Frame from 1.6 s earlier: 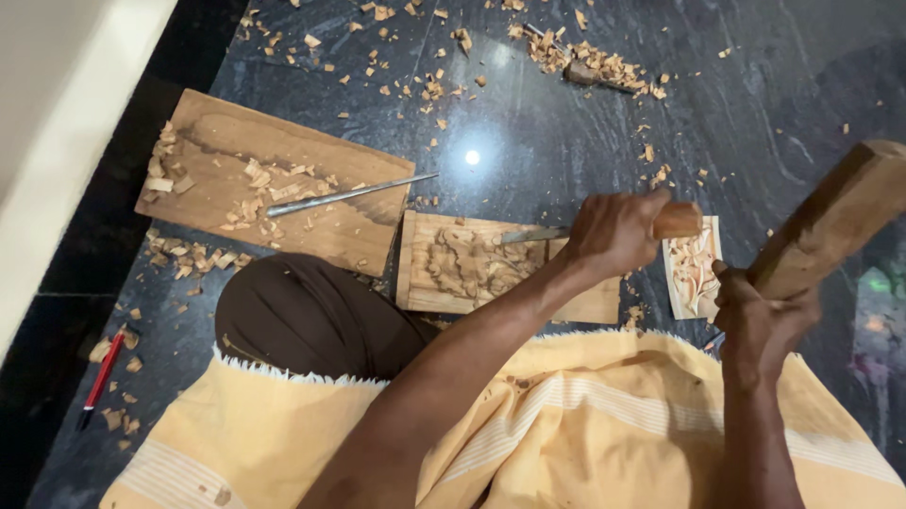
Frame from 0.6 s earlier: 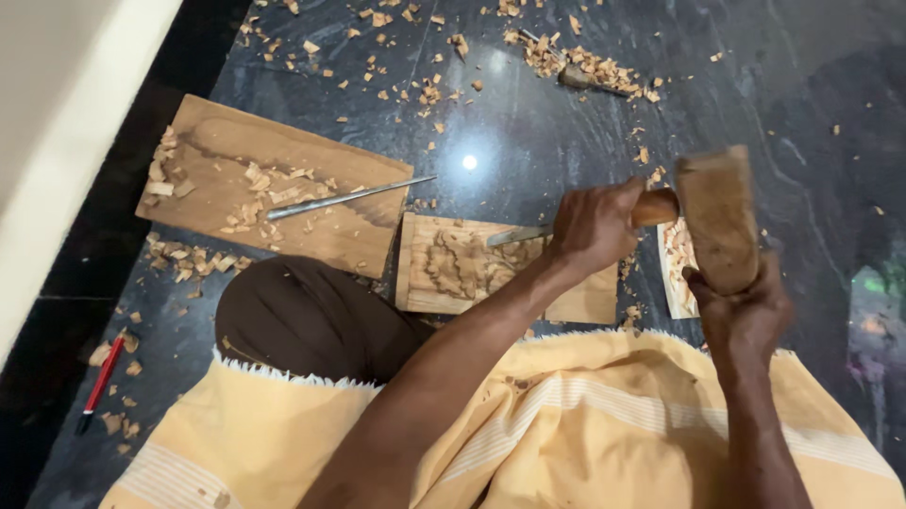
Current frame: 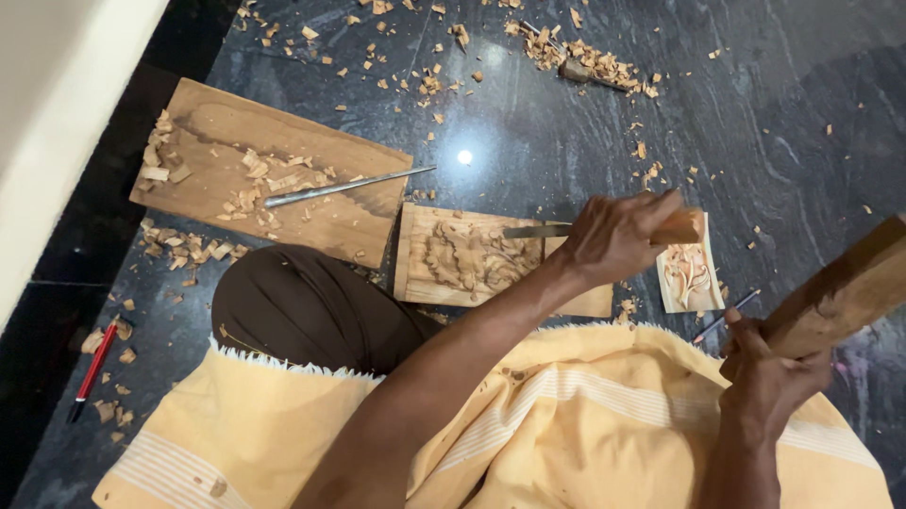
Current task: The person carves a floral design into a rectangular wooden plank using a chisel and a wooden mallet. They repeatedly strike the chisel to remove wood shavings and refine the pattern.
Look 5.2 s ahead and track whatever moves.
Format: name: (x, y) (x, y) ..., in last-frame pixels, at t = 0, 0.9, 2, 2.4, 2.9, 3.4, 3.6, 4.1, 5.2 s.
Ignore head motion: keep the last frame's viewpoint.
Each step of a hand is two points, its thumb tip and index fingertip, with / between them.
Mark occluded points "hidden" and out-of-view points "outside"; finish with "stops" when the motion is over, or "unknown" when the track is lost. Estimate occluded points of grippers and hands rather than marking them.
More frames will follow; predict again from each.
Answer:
wooden-handled chisel: (674, 228) (671, 214) (642, 184) (659, 189) (649, 211) (638, 191) (634, 186) (675, 246) (644, 209)
wooden block mallet: (835, 300) (829, 250) (738, 163) (802, 149) (831, 257) (761, 188) (731, 177) (845, 242) (787, 205)
left hand: (672, 230)/(672, 212) (653, 216)/(659, 199) (634, 198)/(632, 173) (650, 190)/(651, 168) (647, 221)/(638, 194) (630, 198)/(627, 178) (630, 195)/(630, 172) (662, 257)/(664, 233) (634, 226)/(637, 203)
right hand: (734, 313)/(760, 325) (725, 282)/(749, 293) (707, 219)/(752, 209) (722, 211)/(786, 171) (736, 296)/(781, 290) (694, 246)/(744, 235) (709, 227)/(759, 225) (746, 281)/(798, 272) (696, 255)/(755, 232)

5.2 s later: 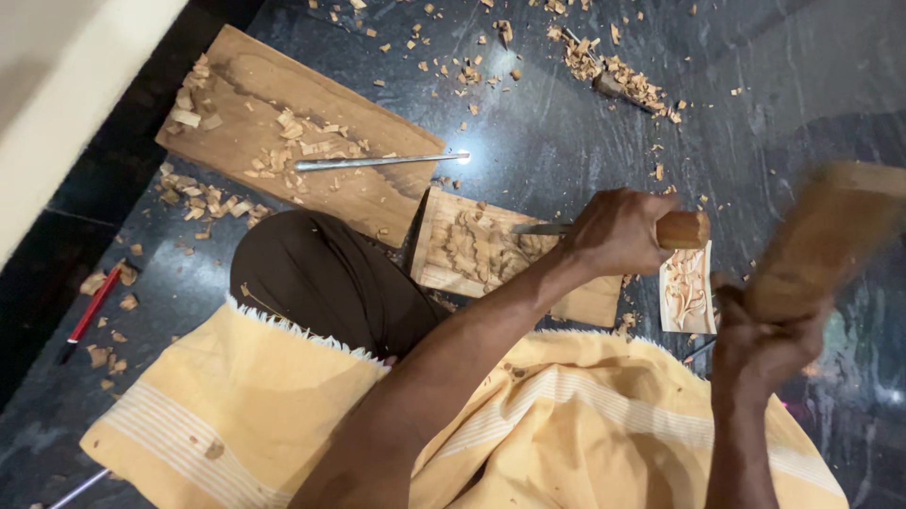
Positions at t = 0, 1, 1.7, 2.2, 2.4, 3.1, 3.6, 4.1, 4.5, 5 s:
wooden-handled chisel: (677, 230) (686, 284) (671, 250) (598, 255) (611, 240) (756, 277) (735, 263) (696, 264) (695, 259) (649, 257)
wooden block mallet: (818, 246) (704, 246) (669, 287) stops
floral carved wooden plank: (518, 259) (518, 259) (518, 259) (518, 259) (518, 259) (518, 259) (518, 259) (518, 259) (518, 259) (542, 276)
left hand: (665, 246)/(671, 224) (813, 277)/(762, 261) (619, 246)/(607, 241) (542, 407)/(542, 397) (512, 307)/(513, 294) (489, 199)/(491, 187) (515, 260)/(510, 191) (546, 373)/(545, 290) (559, 352)/(554, 303) (491, 316)/(500, 219)
right hand: (721, 282)/(785, 267) (683, 299)/(706, 293) (671, 316)/(672, 313) (604, 313)/(597, 315) (605, 299)/(595, 302) (725, 311)/(707, 308) (701, 306)/(688, 304) (659, 304)/(652, 307) (658, 302)/(652, 308) (613, 306)/(630, 315)

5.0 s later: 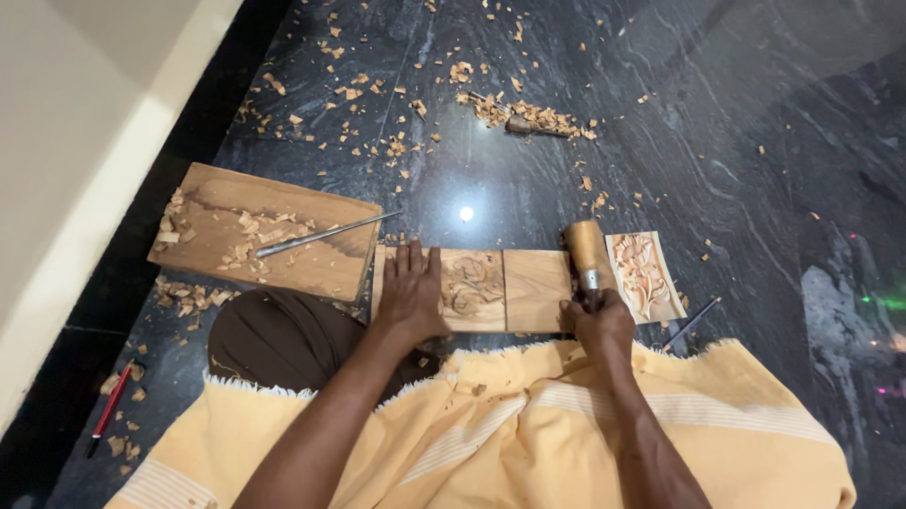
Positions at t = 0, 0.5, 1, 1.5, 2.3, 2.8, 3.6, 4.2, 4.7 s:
wooden-handled chisel: (585, 249) (584, 252) (583, 240) (429, 169) (448, 194) (464, 201) (441, 203) (475, 218) (431, 196)
wooden block mallet: (602, 271) (602, 271) (602, 271) (603, 266) (620, 251) outside (714, 238) (889, 251) (645, 220)
left hand: (443, 337)/(431, 253) (451, 342)/(460, 252) (472, 304)/(448, 202) (478, 177)/(464, 137) (494, 201)/(481, 183) (508, 212)/(497, 192) (486, 212)/(473, 198) (516, 231)/(508, 214) (481, 196)/(463, 184)
right hand: (566, 302)/(588, 307) (557, 313)/(578, 313) (581, 284)/(589, 293) (597, 261)/(620, 245) (613, 308)/(614, 295) (823, 307)/(811, 309) (641, 297)/(685, 277) (722, 284)/(747, 300) (628, 290)/(673, 272)

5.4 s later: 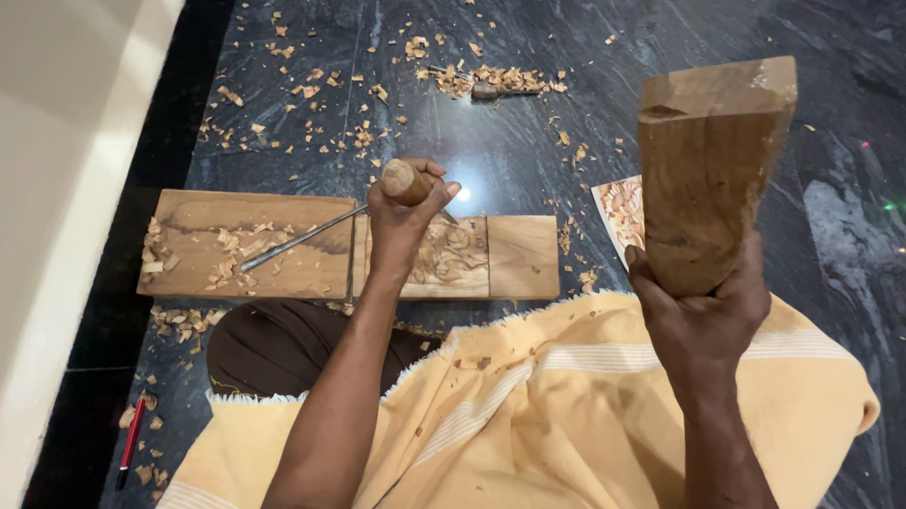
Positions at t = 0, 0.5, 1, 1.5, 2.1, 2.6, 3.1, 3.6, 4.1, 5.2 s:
wooden-handled chisel: (406, 184) (416, 183) (433, 215) (397, 184) (439, 196) (388, 175) (432, 180) (371, 181) (420, 182) (585, 174)
wooden block mallet: (708, 181) (759, 152) (497, 196) (731, 152) (574, 129) (660, 153) (810, 138) (638, 126) (828, 145) (768, 235)
left hand: (456, 187)/(439, 176) (465, 187)/(447, 177) (478, 208)/(467, 207) (447, 189)/(430, 166) (480, 208)/(470, 188) (438, 166)/(425, 158) (479, 183)/(467, 177) (423, 162)/(404, 148) (467, 181)/(451, 170) (591, 186)/(589, 149)
right hand: (635, 253)/(692, 235) (646, 238)/(731, 197) (580, 230)/(575, 198) (659, 242)/(725, 218) (594, 203)/(593, 191) (633, 245)/(688, 226) (683, 213)/(762, 189) (630, 222)/(682, 199) (706, 223)/(797, 193) (717, 251)/(714, 266)

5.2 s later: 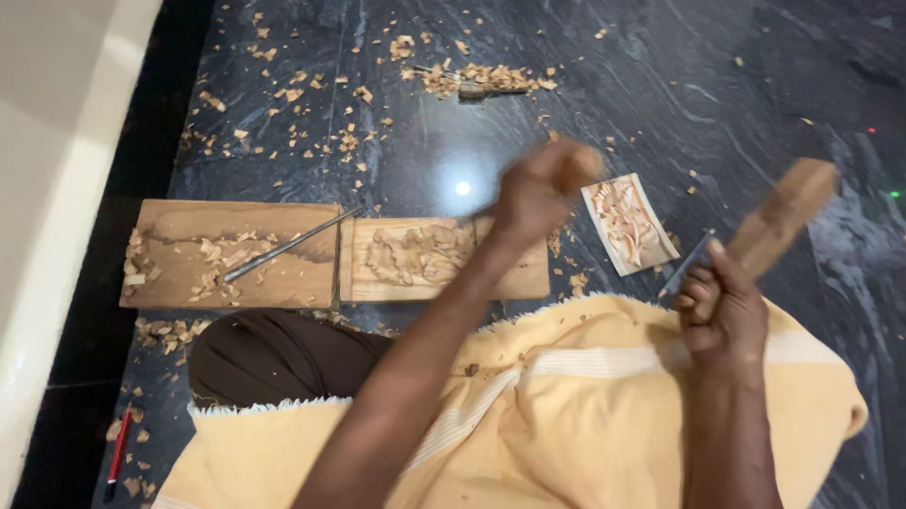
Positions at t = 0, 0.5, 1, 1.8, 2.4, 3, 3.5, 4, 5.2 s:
wooden-handled chisel: (578, 168) (612, 199) (608, 199) (602, 202) (597, 201) (613, 196) (594, 189) (584, 169) (595, 166)
wooden block mallet: (767, 229) (798, 231) (666, 216) (651, 211) (644, 217) (735, 204) (755, 202) (634, 185) (696, 136)
left hand: (584, 181)/(581, 142) (602, 207)/(599, 187) (589, 207)/(595, 193) (580, 209)/(588, 196) (572, 203)/(590, 194) (583, 193)/(591, 187) (572, 186)/(579, 184) (568, 182)/(567, 166) (571, 175)/(574, 159)
right hand: (715, 245)/(712, 261) (733, 258)/(741, 269) (636, 271)/(674, 250) (623, 274)/(650, 254) (625, 272)/(650, 253) (653, 241)/(675, 243) (668, 240)/(694, 244) (627, 244)/(656, 213) (629, 202)/(659, 194)

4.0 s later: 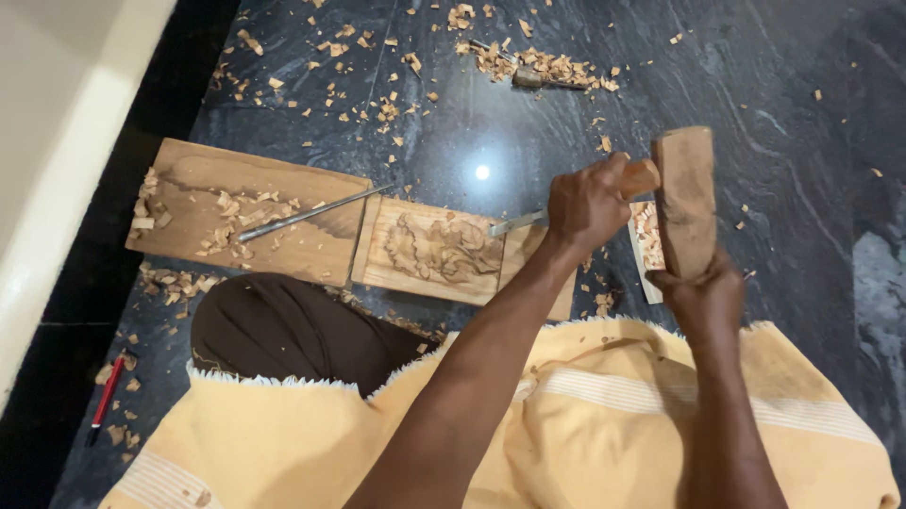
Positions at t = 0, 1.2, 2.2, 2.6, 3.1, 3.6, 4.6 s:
wooden-handled chisel: (636, 180) (650, 179) (627, 170) (617, 160) (651, 206) (633, 189) (611, 170)
wooden block mallet: (687, 205) (764, 164) (716, 161) (739, 139) (830, 214) (854, 240) (724, 156)
left hand: (616, 191)/(618, 174) (623, 185)/(630, 168) (611, 181)/(609, 168) (603, 174)/(601, 143) (626, 207)/(633, 197) (616, 201)/(613, 183) (599, 187)/(593, 152)
right hand: (667, 265)/(704, 238) (676, 222)/(709, 219) (690, 215)/(731, 204) (689, 202)/(706, 194) (750, 222)/(790, 225) (768, 228)/(850, 226) (667, 223)/(708, 197)

